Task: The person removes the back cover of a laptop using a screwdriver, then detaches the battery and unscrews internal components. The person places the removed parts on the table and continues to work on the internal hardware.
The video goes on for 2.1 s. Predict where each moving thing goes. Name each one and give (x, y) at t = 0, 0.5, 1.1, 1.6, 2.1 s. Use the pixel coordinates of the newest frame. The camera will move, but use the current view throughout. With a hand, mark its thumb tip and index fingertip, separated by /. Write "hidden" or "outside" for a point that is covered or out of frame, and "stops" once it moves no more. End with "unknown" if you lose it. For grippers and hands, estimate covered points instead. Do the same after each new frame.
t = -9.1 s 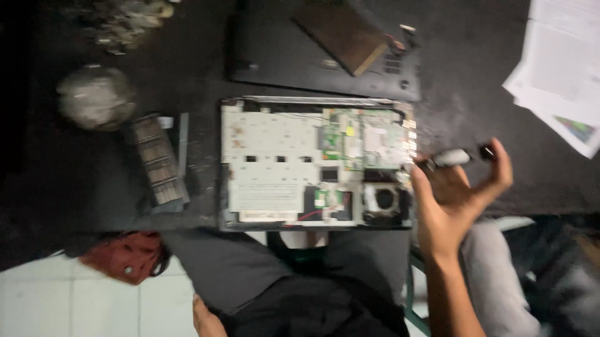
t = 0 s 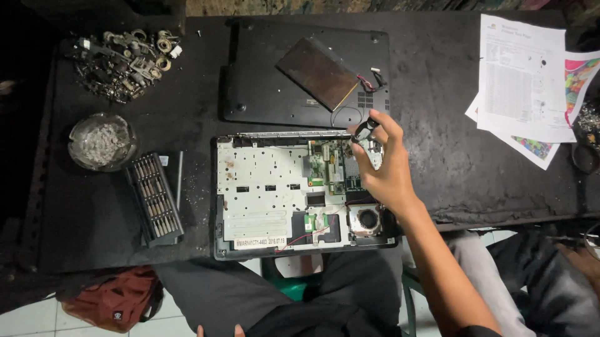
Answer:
black and white screwdriver: (363, 133) (363, 133) (410, 163) (392, 255) (388, 282)
right hand: (351, 145)/(375, 107) (351, 145)/(374, 109) (381, 181)/(440, 150) (371, 264)/(426, 231) (405, 274)/(387, 277)

